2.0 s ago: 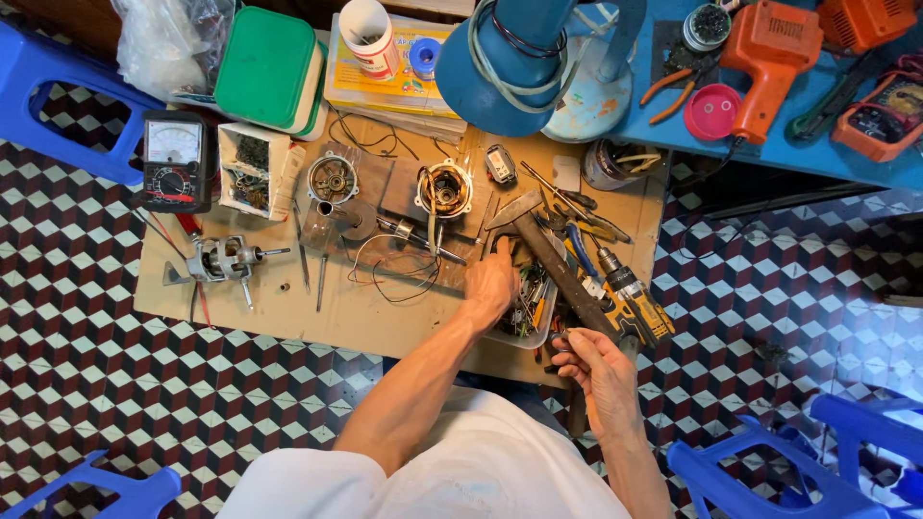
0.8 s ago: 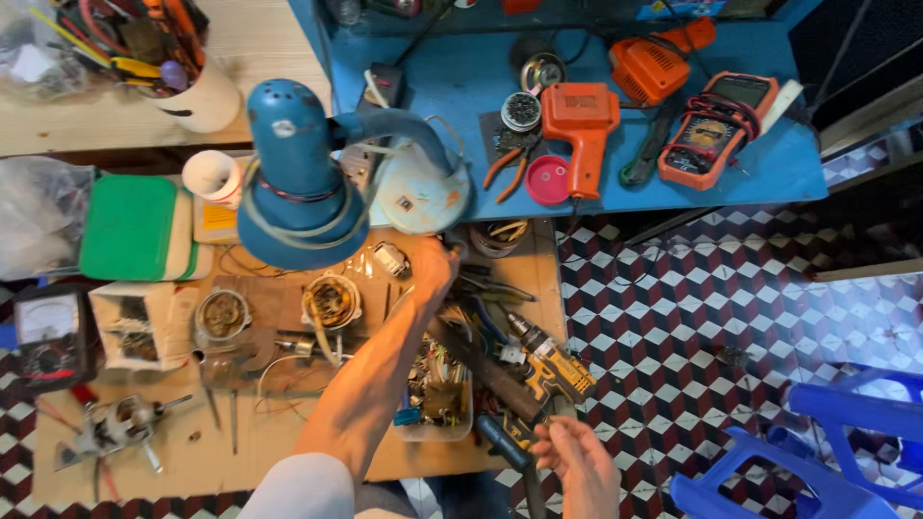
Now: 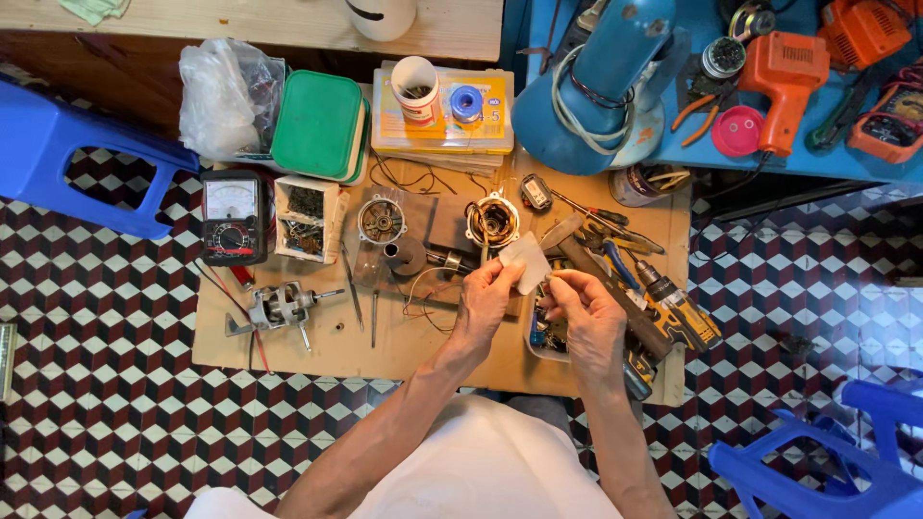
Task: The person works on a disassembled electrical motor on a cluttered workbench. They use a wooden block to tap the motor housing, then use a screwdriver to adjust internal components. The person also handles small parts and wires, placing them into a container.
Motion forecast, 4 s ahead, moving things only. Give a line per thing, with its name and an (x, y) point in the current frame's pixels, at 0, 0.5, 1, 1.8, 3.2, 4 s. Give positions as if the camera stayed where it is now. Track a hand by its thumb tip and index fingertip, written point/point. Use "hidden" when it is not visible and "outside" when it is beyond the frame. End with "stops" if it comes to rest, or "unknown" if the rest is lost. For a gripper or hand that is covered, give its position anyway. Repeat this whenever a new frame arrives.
small grey piece of sandpaper: (525, 261) (526, 283) (516, 299) (527, 279) (511, 291) (510, 283)
small metal bushing: (549, 275) (545, 275) (534, 277) (540, 272) (517, 265) (527, 285)
left hand: (518, 263)/(530, 263) (508, 273)/(519, 272) (516, 284)/(537, 291) (514, 286)/(535, 270) (498, 284)/(520, 270) (512, 292)/(514, 276)
right hand: (558, 284)/(554, 275) (550, 281)/(549, 274) (536, 289)/(539, 272) (546, 284)/(548, 270) (522, 287)/(525, 267) (539, 288)/(536, 283)

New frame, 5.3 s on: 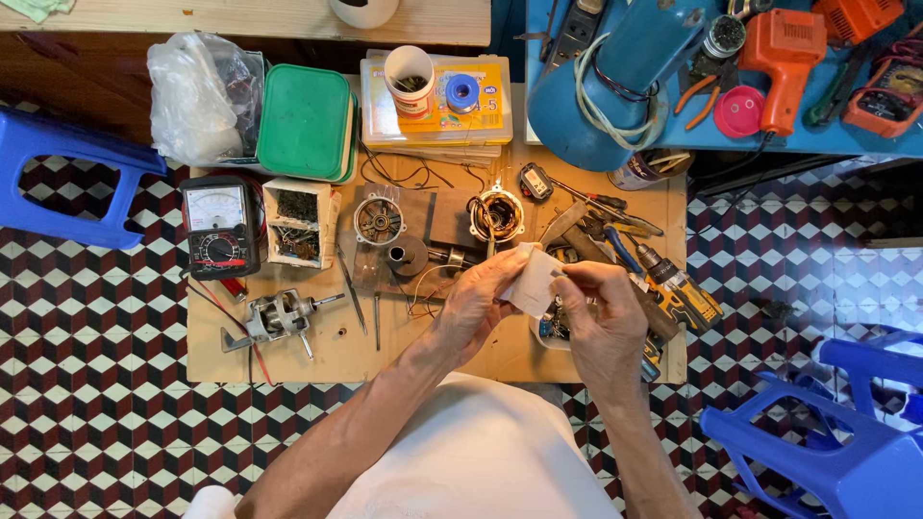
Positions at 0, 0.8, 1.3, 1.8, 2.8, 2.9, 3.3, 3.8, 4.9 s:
small grey piece of sandpaper: (532, 281) (525, 272) (522, 288) (517, 309) (531, 302) (522, 312) (535, 312) (525, 335) (486, 397)
left hand: (515, 256)/(540, 253) (536, 289)/(532, 259) (518, 283)/(537, 272) (526, 282)/(531, 277) (544, 300)/(549, 295) (547, 298)/(550, 299) (533, 314)/(534, 306) (528, 346)/(527, 332) (499, 377)/(508, 379)
right hand: (560, 283)/(567, 273) (548, 285)/(554, 273) (555, 286)/(556, 275) (544, 292)/(549, 279) (562, 292)/(560, 285) (560, 293)/(560, 284) (542, 306)/(545, 300) (542, 333)/(549, 348) (509, 363)/(523, 367)

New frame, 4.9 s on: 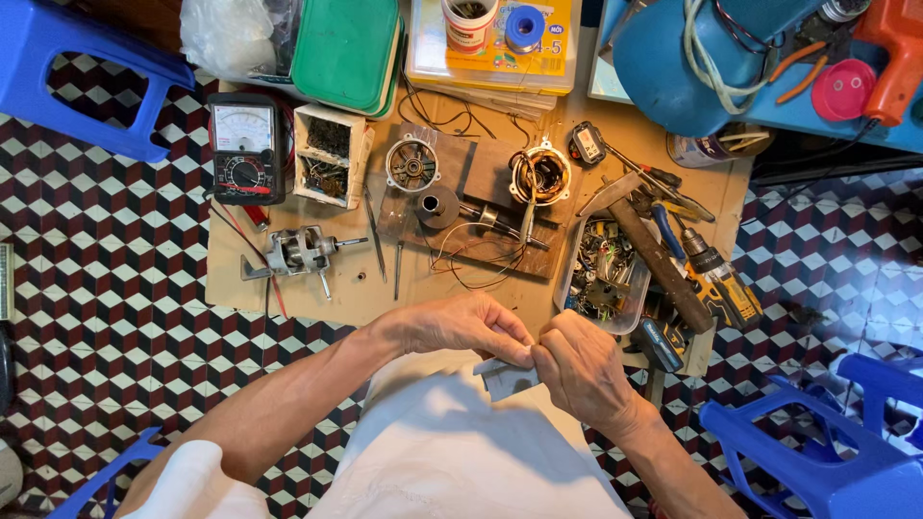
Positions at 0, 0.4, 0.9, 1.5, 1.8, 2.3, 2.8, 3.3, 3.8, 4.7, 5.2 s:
small grey piece of sandpaper: (506, 378) (538, 320) (548, 320) (513, 382) (508, 394) (505, 383) (509, 363) (537, 322) (542, 317) (552, 305) (578, 289)
left hand: (524, 360)/(531, 362) (539, 328)/(539, 316) (549, 325)/(555, 308) (527, 361)/(528, 360) (520, 375)/(522, 369) (521, 374)/(523, 366) (529, 360)/(524, 354) (539, 328)/(539, 316) (525, 321)/(536, 314) (558, 317)/(563, 301) (571, 298)/(576, 279)
right hand: (536, 346)/(550, 354) (557, 316)/(557, 329) (572, 307)/(564, 338) (543, 355)/(559, 364) (538, 366)/(558, 379) (535, 366)/(558, 387) (542, 359)/(559, 367) (558, 330)/(550, 323) (548, 300)/(562, 332) (574, 312)/(575, 312) (614, 276)/(609, 316)

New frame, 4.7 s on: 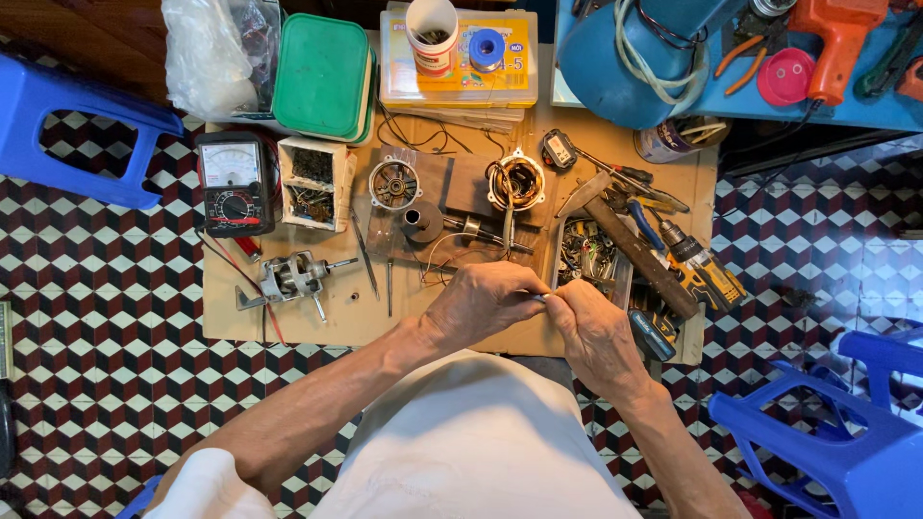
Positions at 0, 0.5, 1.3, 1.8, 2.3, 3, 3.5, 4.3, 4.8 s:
small grey piece of sandpaper: (531, 297) (557, 278) (552, 238) (560, 243) (555, 239) (567, 249) stops
left hand: (538, 308)/(541, 291) (550, 289)/(553, 270) (538, 221)/(541, 208) (559, 226)/(569, 220) (547, 224)/(554, 219) (567, 235)/(572, 227) (574, 234)/(579, 228) (573, 230)/(576, 224) (567, 235)/(569, 225)
right hand: (553, 301)/(555, 302) (589, 264)/(589, 303) (589, 218)/(574, 243) (576, 221)/(558, 248) (572, 213)/(555, 228) (589, 225)/(563, 242) (595, 226)/(565, 233) (591, 227)/(570, 245) (584, 229)/(562, 245)

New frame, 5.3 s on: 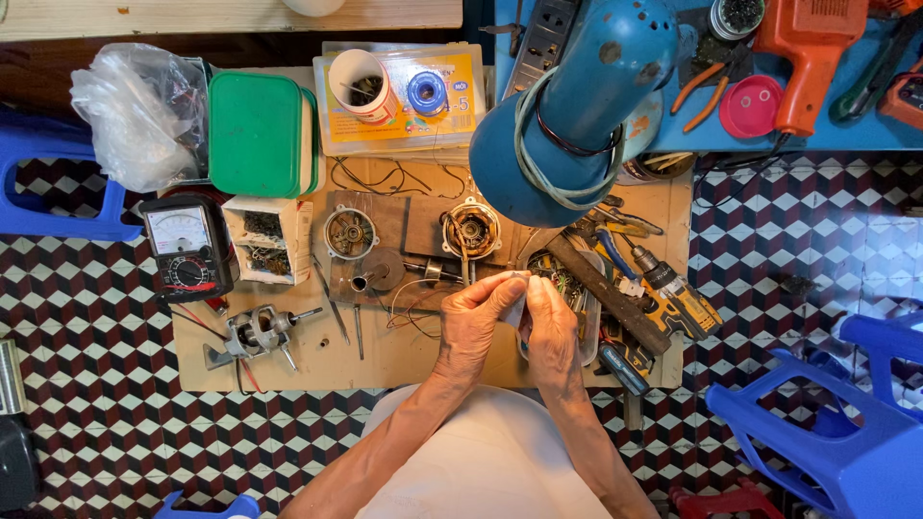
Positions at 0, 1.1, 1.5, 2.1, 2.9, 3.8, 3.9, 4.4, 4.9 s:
small grey piece of sandpaper: (513, 308) (483, 329) (495, 344) stops
small metal bushing: hidden (515, 292) (505, 290) (482, 290) (464, 215) (483, 229) (479, 226) (403, 260) (445, 282)
left hand: (516, 285)/(523, 274) (479, 312)/(473, 297) (499, 296)/(504, 279) (463, 289)/(472, 276) (463, 223)/(457, 212) (480, 232)/(474, 221) (473, 230)/(462, 224) (394, 262)/(401, 260) (441, 287)/(439, 279)
right hand: (537, 281)/(514, 291) (516, 302)/(517, 287) (501, 305)/(506, 287) (489, 316)/(495, 289) (542, 334)/(547, 320) (540, 342)/(542, 328) (543, 340)/(544, 327) (635, 253)/(632, 244) (512, 292)/(508, 286)

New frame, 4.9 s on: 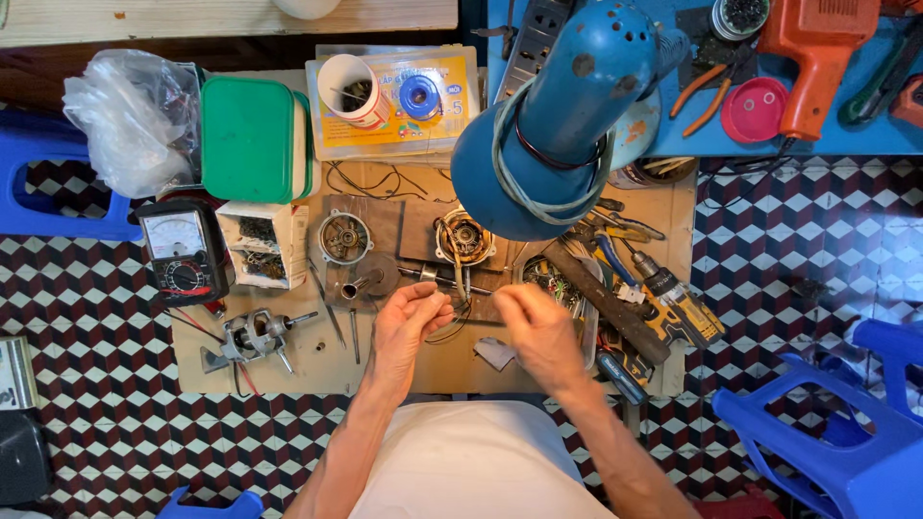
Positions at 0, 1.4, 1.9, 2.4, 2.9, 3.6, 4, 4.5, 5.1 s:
small metal bushing: (440, 291) (429, 323) (458, 339) (430, 326) (474, 310) (484, 312) (461, 314) (439, 276) (460, 248)
thin metal rod: (355, 336) (355, 336) (359, 322) (374, 340) (442, 325) (465, 322) (439, 333) (437, 311) (477, 332)
left hand: (435, 296)/(434, 287) (421, 330)/(436, 326) (366, 327)/(354, 323) (384, 341)/(373, 329) (445, 334)/(446, 317) (465, 331)/(464, 317) (464, 335)/(458, 311) (441, 290)/(440, 279) (456, 259)/(454, 245)
right hand: (506, 301)/(503, 295) (421, 339)/(424, 326) (463, 346)/(464, 333) (440, 337)/(436, 319) (488, 316)/(488, 288) (496, 316)/(495, 288) (479, 320)/(472, 299) (439, 353)/(437, 329) (486, 378)/(482, 376)

